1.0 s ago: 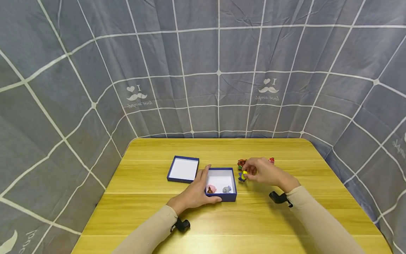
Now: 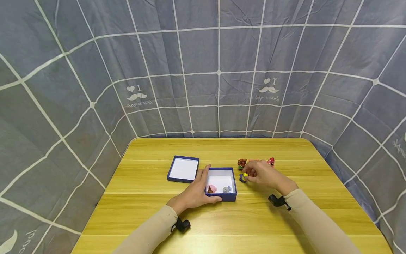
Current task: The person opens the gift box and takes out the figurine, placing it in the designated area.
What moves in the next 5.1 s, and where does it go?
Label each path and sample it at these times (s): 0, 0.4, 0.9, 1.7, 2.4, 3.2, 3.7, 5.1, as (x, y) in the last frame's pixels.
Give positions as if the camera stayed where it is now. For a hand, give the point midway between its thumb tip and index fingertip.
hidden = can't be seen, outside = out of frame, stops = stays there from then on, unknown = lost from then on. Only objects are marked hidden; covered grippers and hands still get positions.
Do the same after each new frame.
right hand: (243, 177) (243, 178) (243, 178) (243, 175) (232, 176) (214, 186) (205, 183) (207, 184)

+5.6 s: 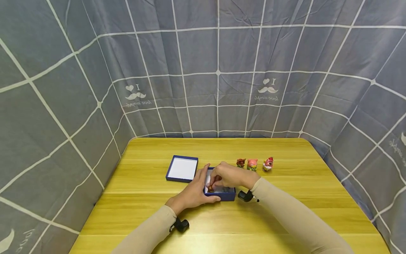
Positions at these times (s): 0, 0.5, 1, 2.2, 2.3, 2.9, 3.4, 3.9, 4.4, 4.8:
small brown figurine: (210, 188) (212, 186) (215, 183) (228, 174) (230, 174) (238, 173) (243, 172) (247, 173) (250, 173) (252, 174)
right hand: (210, 187) (212, 185) (215, 182) (230, 174) (232, 174) (240, 173) (245, 172) (248, 172) (252, 174) (253, 174)

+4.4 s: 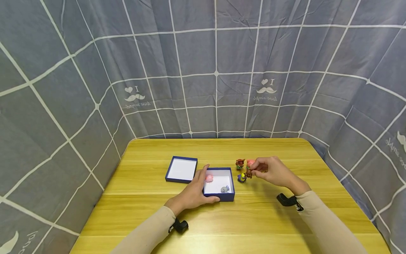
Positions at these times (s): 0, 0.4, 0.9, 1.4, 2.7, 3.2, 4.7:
right hand: (250, 174) (252, 174) (254, 175) (255, 176) (255, 177) (256, 176) (228, 175)

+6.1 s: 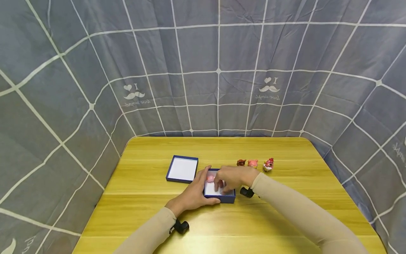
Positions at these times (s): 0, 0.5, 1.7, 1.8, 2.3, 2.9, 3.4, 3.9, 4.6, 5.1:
light blue figurine: hidden hidden (220, 190) (219, 190) (218, 187) (218, 182) (223, 180) (227, 179) (230, 178) (235, 178)
right hand: (218, 194) (217, 193) (215, 188) (215, 187) (213, 185) (217, 182) (223, 184) (221, 179) (226, 181) (231, 180)

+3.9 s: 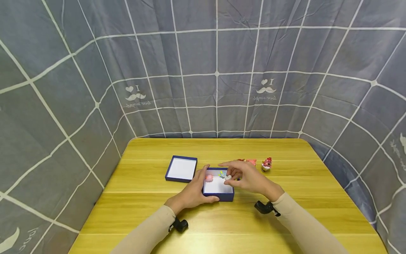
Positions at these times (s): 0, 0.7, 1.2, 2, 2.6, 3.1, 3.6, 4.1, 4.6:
light blue figurine: (225, 176) (228, 175) (233, 175) (241, 175) (248, 174) (255, 174) (261, 174) (264, 176) (267, 178)
right hand: (220, 176) (225, 178) (230, 177) (237, 176) (245, 176) (253, 174) (258, 175) (261, 177) (264, 179)

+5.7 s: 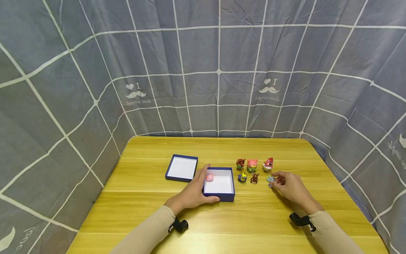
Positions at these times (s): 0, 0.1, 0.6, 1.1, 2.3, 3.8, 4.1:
right hand: (269, 181) (269, 181) (267, 180) (267, 180) (269, 180) (248, 175) (240, 174)

